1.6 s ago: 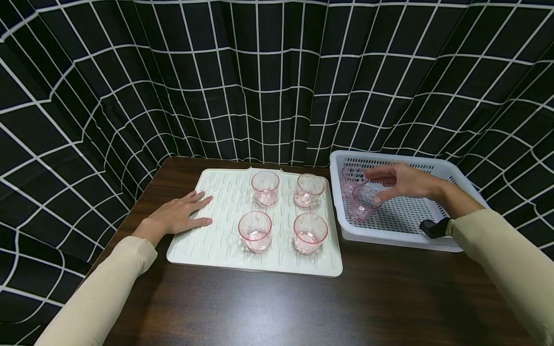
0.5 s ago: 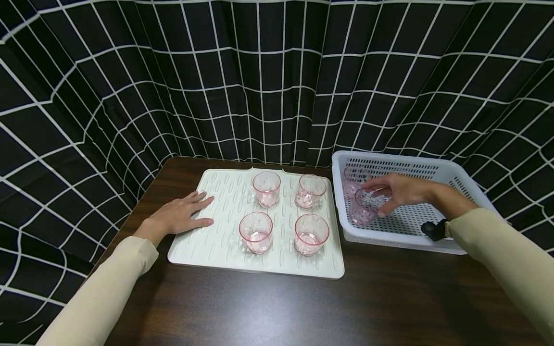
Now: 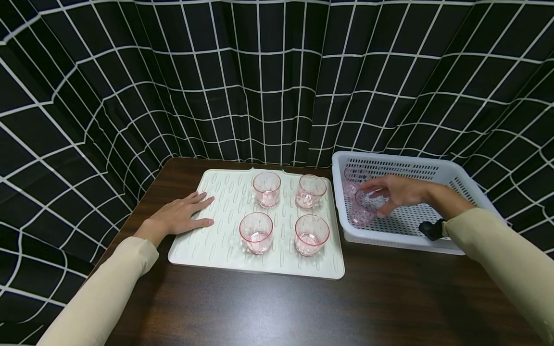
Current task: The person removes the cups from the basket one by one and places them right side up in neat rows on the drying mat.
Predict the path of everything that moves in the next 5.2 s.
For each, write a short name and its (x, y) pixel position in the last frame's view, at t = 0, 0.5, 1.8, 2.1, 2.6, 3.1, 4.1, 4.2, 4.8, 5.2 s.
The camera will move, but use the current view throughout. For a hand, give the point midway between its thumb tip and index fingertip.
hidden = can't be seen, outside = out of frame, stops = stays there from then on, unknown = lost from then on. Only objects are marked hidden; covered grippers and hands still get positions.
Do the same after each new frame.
clear pink cup: (367, 208) (370, 200) (315, 170) (285, 176) (245, 191) (223, 203) (219, 223) stops
right hand: (373, 202) (375, 197) (323, 163) (291, 169) (249, 187) (226, 199) (222, 218) (222, 218) (241, 181) (299, 148)

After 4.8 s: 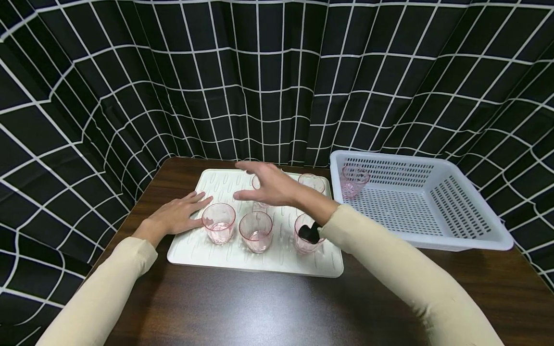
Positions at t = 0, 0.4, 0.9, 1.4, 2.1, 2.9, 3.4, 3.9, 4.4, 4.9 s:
clear pink cup: (354, 182) (354, 182) (354, 182) (354, 182) (355, 179) (360, 164) (345, 148) (301, 151) (263, 159) (240, 170)
right hand: (241, 180) (298, 148) (347, 155) (361, 170) (359, 176) (367, 156) (355, 137) (311, 143) (270, 152) (245, 163)

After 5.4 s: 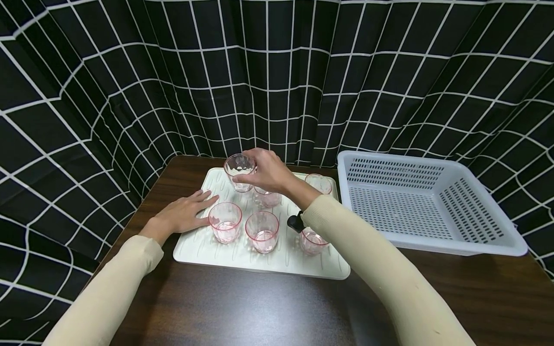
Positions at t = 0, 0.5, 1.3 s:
clear pink cup: (241, 172) (237, 178) (235, 189)
right hand: (243, 168) (239, 173) (237, 183)

